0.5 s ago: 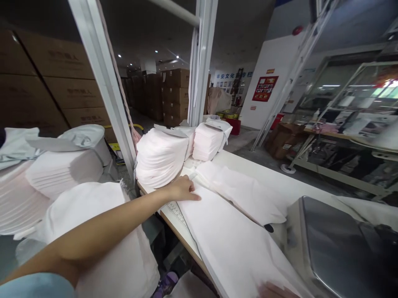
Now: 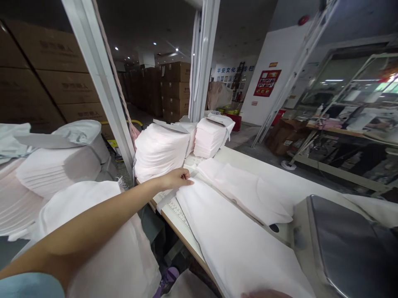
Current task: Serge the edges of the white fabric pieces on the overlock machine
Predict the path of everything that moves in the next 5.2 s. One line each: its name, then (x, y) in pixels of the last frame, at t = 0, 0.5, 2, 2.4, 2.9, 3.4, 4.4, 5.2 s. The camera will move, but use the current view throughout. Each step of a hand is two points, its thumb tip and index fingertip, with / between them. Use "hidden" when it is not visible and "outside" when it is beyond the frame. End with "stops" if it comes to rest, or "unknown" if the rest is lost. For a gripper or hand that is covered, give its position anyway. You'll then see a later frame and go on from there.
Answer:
white fabric piece: (239, 244) (230, 242) (226, 233) (224, 241) outside outside outside outside
left hand: (193, 184)/(190, 183) (178, 197)/(190, 196) (192, 193)/(191, 192) (193, 206)/(193, 197) (320, 246)/(293, 232) outside outside outside

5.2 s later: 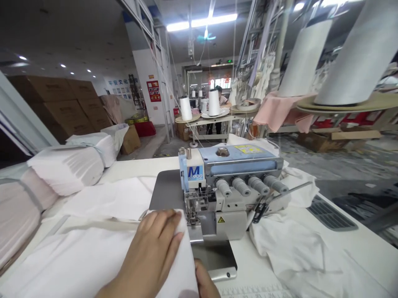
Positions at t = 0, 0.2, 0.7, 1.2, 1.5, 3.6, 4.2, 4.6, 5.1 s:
white fabric piece: (177, 269) (178, 265) (175, 288) (170, 269) (168, 297) (169, 240) (169, 227) (167, 223) (160, 219)
left hand: (179, 234)/(184, 218) (191, 263)/(196, 229) (182, 225)/(186, 218) outside/(171, 272) outside (164, 236)/(177, 221) outside/(193, 242) (179, 255)/(192, 238) (182, 273)/(197, 241)

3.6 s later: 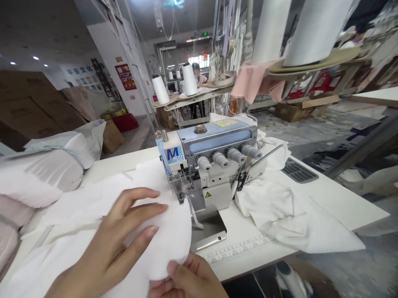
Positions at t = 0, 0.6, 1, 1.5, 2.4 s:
white fabric piece: (159, 223) (157, 212) (155, 209) (147, 207) (129, 208)
left hand: (150, 221)/(163, 205) (171, 273)/(183, 220) (169, 234)/(182, 217) (175, 248)/(186, 218) (154, 242)/(166, 217)
right hand: (166, 259)/(156, 271) (156, 273)/(163, 233) (163, 249)/(163, 241) (177, 243)/(175, 255) (185, 245)/(181, 243)

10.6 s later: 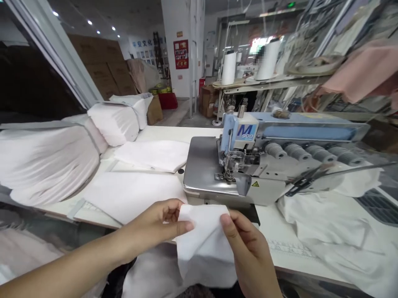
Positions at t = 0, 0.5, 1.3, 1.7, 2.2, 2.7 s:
white fabric piece: (204, 244) (204, 232) (195, 216) (206, 209) (217, 218) (206, 206)
left hand: (195, 219)/(192, 218) (186, 210)/(180, 223) (214, 171)/(209, 168) (216, 203)/(227, 182) (228, 186)/(229, 179) (199, 213)/(195, 205)
right hand: (222, 217)/(213, 215) (222, 220)/(214, 220) (207, 223)/(208, 219) (212, 230)/(212, 213) (232, 214)/(218, 207) (222, 222)/(217, 211)

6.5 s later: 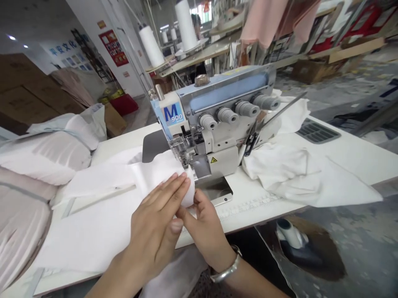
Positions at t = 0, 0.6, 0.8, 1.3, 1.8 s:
white fabric piece: (162, 178) (153, 171) (143, 159) (138, 180) (210, 285)
left hand: (180, 222)/(190, 181) (178, 213)/(190, 181) (157, 169)/(180, 165) (165, 206)/(176, 184) (189, 282)/(195, 277)
right hand: (174, 202)/(179, 199) (190, 188)/(185, 196) (192, 197)/(187, 203) (193, 200)/(187, 200) (198, 271)/(200, 270)

